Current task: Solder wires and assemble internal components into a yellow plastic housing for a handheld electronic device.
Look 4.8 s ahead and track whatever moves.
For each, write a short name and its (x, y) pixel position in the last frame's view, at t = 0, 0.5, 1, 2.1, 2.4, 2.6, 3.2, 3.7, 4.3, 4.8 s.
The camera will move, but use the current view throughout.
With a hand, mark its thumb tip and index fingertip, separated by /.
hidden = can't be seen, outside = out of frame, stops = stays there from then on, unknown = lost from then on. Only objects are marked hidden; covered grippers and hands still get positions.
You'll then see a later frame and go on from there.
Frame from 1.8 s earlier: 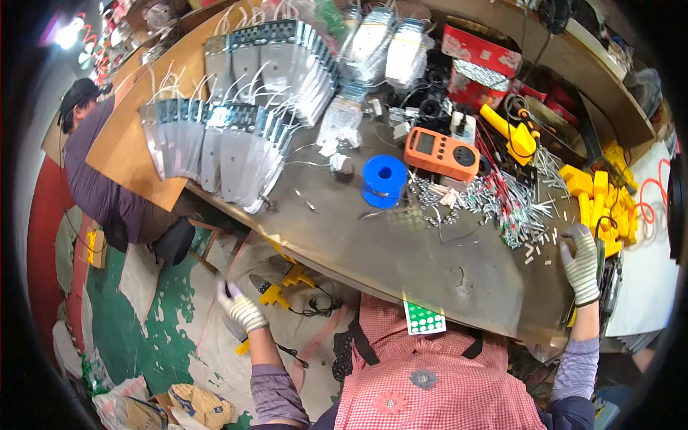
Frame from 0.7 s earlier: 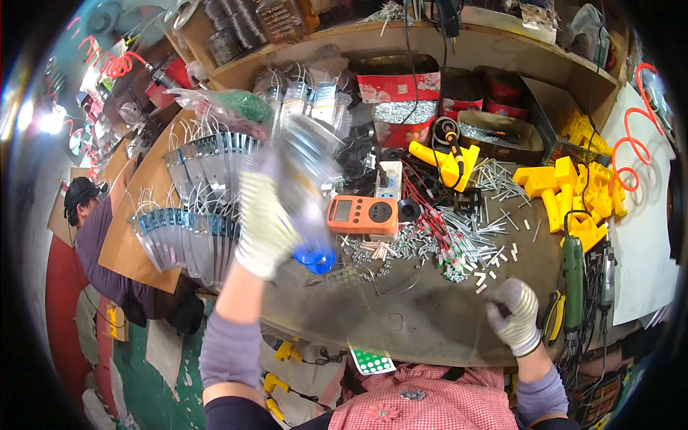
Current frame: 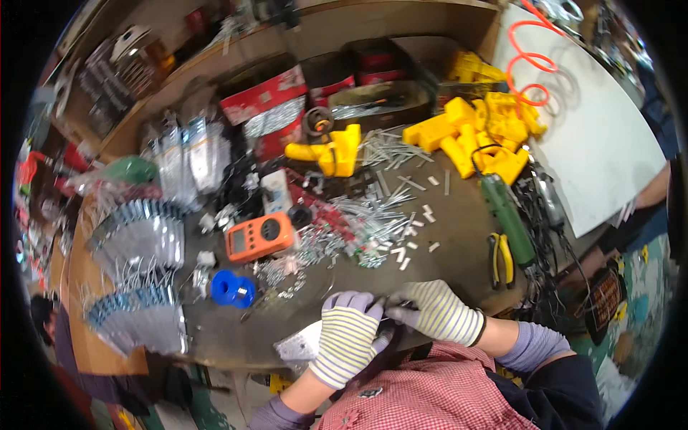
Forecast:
yellow plastic housing half: hidden (482, 66) (457, 71) (433, 49) (399, 128) (385, 142) stops
yellow plastic housing half: hidden hidden hidden hidden (457, 66) (449, 85) (449, 38) (439, 118) (425, 157) (425, 157)
left hand: (389, 334)/(381, 306) (381, 336)/(383, 318) (374, 340)/(376, 322) (375, 342)/(377, 326) (376, 339)/(379, 322) (380, 338)/(380, 321) (377, 341)/(379, 323) (370, 328)/(377, 313) (383, 326)/(378, 305) (224, 266)/(213, 259)
right hand: (390, 314)/(391, 306) (457, 98)/(459, 93) (469, 70)/(472, 64) (446, 57)/(449, 39) (413, 120)/(414, 97) (436, 66)/(436, 67) (454, 32)/(464, 32) (393, 161)/(394, 160) (414, 198)/(413, 178) (395, 265)/(394, 253)

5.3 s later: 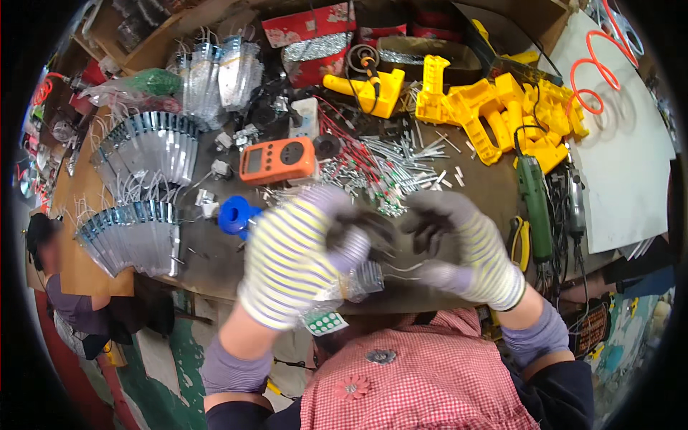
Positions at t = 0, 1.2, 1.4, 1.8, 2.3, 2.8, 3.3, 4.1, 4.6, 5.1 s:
bubble-wrapped metal heating blade with white leads: (349, 285) (307, 285) (307, 286) (308, 284) (347, 282) stops
yellow plastic housing half: (432, 95) (432, 95) (430, 90) (477, 77) (315, 185) (349, 199) (358, 210) (305, 215) (336, 209) (366, 205)
black plastic spacer: (368, 230) (373, 280) (376, 279) (379, 278) (379, 270) stops
long silver screw: hidden hidden hidden hidden hidden (390, 200) (394, 205) (294, 205) (340, 209) (387, 212)
long silver screw: hidden hidden hidden hidden hidden hidden hidden hidden (411, 213) (433, 195)
left hand: (347, 224)/(341, 207) (386, 296)/(383, 260) (385, 291)/(383, 260) (384, 294)/(384, 231) (312, 236)/(299, 206) (337, 252)/(323, 216) (340, 252)/(334, 212) (286, 256)/(292, 206) (351, 247)/(352, 216) (349, 259)/(314, 200)
right hand: (419, 253)/(415, 214) (408, 270)/(388, 226) (434, 125)/(432, 113) (482, 108)/(478, 95) (446, 145)/(445, 140) (424, 202)/(408, 194) (412, 205)/(406, 190) (421, 116)/(419, 113) (432, 198)/(390, 211) (437, 195)/(427, 185)

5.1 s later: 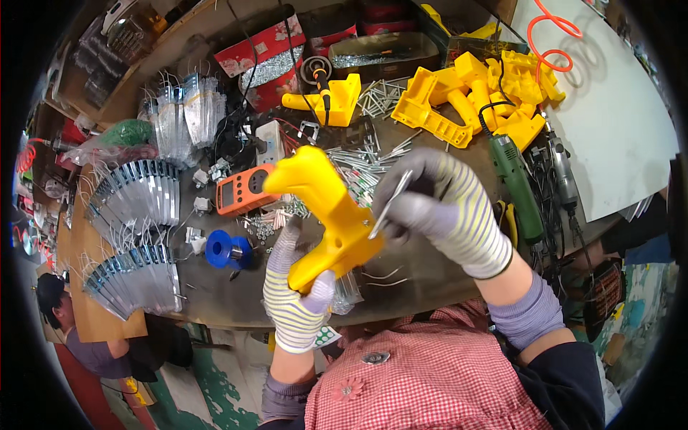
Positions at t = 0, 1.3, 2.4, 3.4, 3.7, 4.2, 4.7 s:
bubble-wrapped metal heating blade with white leads: (340, 295) (340, 295) (300, 306) (311, 308) (311, 307) (308, 310) (303, 307)
yellow plastic housing half: (335, 220) (361, 286) (384, 259) (394, 261) (396, 260) (389, 261) (385, 259)
long silver screw: (359, 223) (348, 318) hidden hidden hidden hidden hidden
long silver screw: (390, 204) (371, 337) hidden hidden (408, 286) (415, 285) (414, 285)
green electric screwdriver: (517, 187) (517, 187) (517, 187) (517, 187) (510, 176) (495, 207) (490, 208)
left hand: (328, 274)/(287, 223) (339, 261)/(325, 201) (378, 311)/(362, 246) (376, 308)/(361, 227) (376, 306)/(363, 225) (381, 309)/(371, 226) (383, 308)/(372, 225)
right hand: (392, 204)/(384, 194) (425, 278)/(394, 270) (429, 272)/(413, 257) (436, 269)/(429, 236) (513, 209)/(526, 169) (542, 169)/(508, 161) (539, 173)/(501, 169)

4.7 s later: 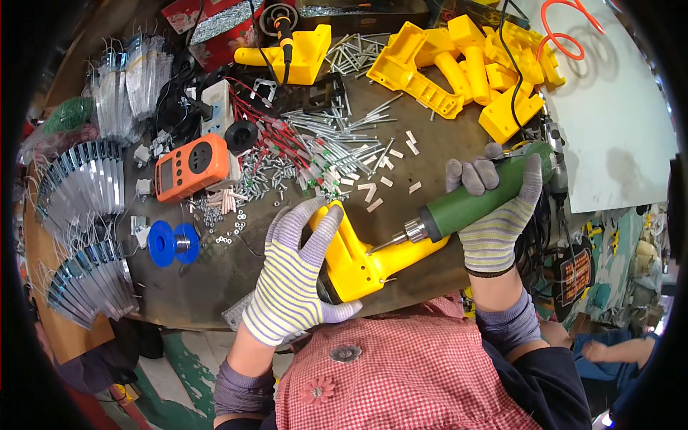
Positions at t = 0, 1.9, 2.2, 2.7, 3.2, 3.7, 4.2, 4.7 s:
bubble-wrapped metal heating blade with white leads: (263, 315) (263, 313) (266, 313) (268, 311) (266, 312) (264, 313) (266, 313) (310, 311)
yellow plastic housing half: (360, 260) (355, 258) (349, 258) (353, 257) (356, 256) (356, 256) (354, 256) (383, 248)
black plastic spacer: (327, 288) (329, 289) (322, 287) (324, 285) (327, 287) (328, 287) (325, 287) (357, 280)
green electric screwdriver: (484, 196) (467, 191) (482, 197) (495, 227) (489, 234) (491, 235) (489, 245) (521, 206)
left hand: (354, 304)/(340, 210) (348, 306)/(320, 265) (344, 305)/(315, 266) (345, 302)/(311, 264) (347, 299)/(320, 259) (347, 302)/(320, 259) (345, 300)/(318, 260) (351, 307)/(325, 260)
right hand: (541, 160)/(500, 151) (501, 155)/(481, 144) (534, 159)/(499, 146) (551, 197)/(518, 187) (547, 204)/(515, 202) (545, 210)/(513, 208) (536, 225)/(510, 213) (578, 192)/(526, 136)

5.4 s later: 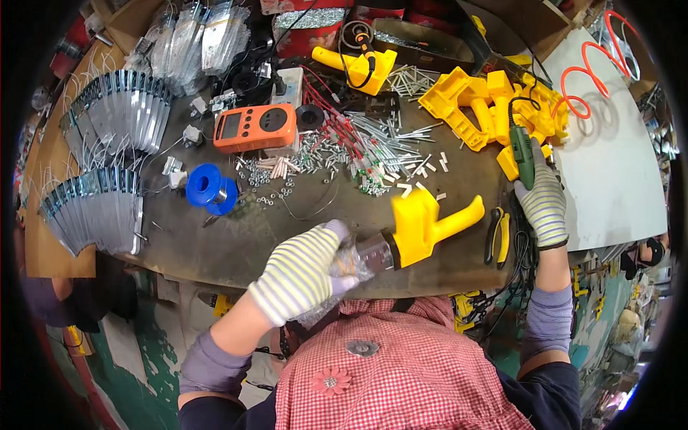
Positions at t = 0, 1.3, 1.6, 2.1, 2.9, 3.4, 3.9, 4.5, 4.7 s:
bubble-wrapped metal heating blade with white leads: (335, 274) (310, 251) stops
yellow plastic housing half: (423, 226) (399, 248) stops
black plastic spacer: (392, 249) (371, 245) (371, 245) (371, 245) (371, 245) (371, 245) (371, 245) hidden hidden
green electric screwdriver: (522, 157) (471, 166) stops
indicator light with red wires: hidden hidden hidden hidden (435, 245) (406, 224) (441, 178) (412, 237) (413, 233)
left hand: (349, 287)/(340, 243) (336, 155)/(342, 146) (318, 169)/(314, 160) (346, 193)/(348, 177) (361, 201)/(358, 194) (362, 203)/(355, 198) (347, 285)/(341, 286) (378, 233)/(365, 231) (382, 238)/(367, 233)
right hand: (520, 183)/(536, 140) (378, 151)/(379, 136) (369, 157)/(365, 141) (407, 166)/(397, 150) (413, 255)/(413, 245) (411, 240)/(403, 216) (459, 181)/(458, 172) (413, 240)/(405, 233) (412, 238)/(404, 230)

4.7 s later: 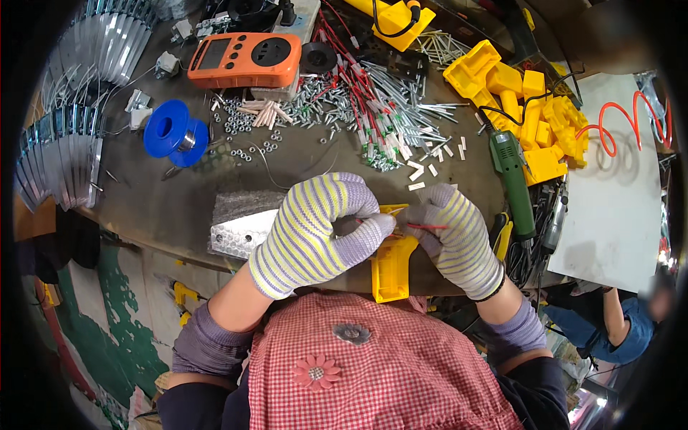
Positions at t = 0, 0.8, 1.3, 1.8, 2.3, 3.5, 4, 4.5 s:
bubble-wrapped metal heating blade with white leads: (258, 226) (307, 240) (273, 265) (269, 264) (266, 228) stops
yellow plastic housing half: (394, 246) (401, 240) (404, 267) (392, 265) (386, 249) (375, 272) stops
black plastic spacer: hidden (368, 234) (389, 266) (373, 266) (345, 231) hidden hidden hidden
indicator light with red wires: (419, 227) (424, 219) (451, 268) (435, 237) (397, 211) hidden (384, 188) (386, 190)
left hand: (385, 229)/(367, 219) (320, 283)/(331, 212) (334, 279)/(366, 224) (324, 280)/(350, 225) (359, 234)/(363, 194) (347, 215)/(343, 208) (359, 214)/(359, 202) (364, 212)/(361, 203)
right hand: (410, 228)/(404, 217) (410, 241)/(438, 205) (404, 263)/(406, 219) (394, 259)/(393, 229) (429, 244)/(441, 209) (391, 240)/(393, 226) (370, 232)/(370, 224) (367, 244)/(372, 231)

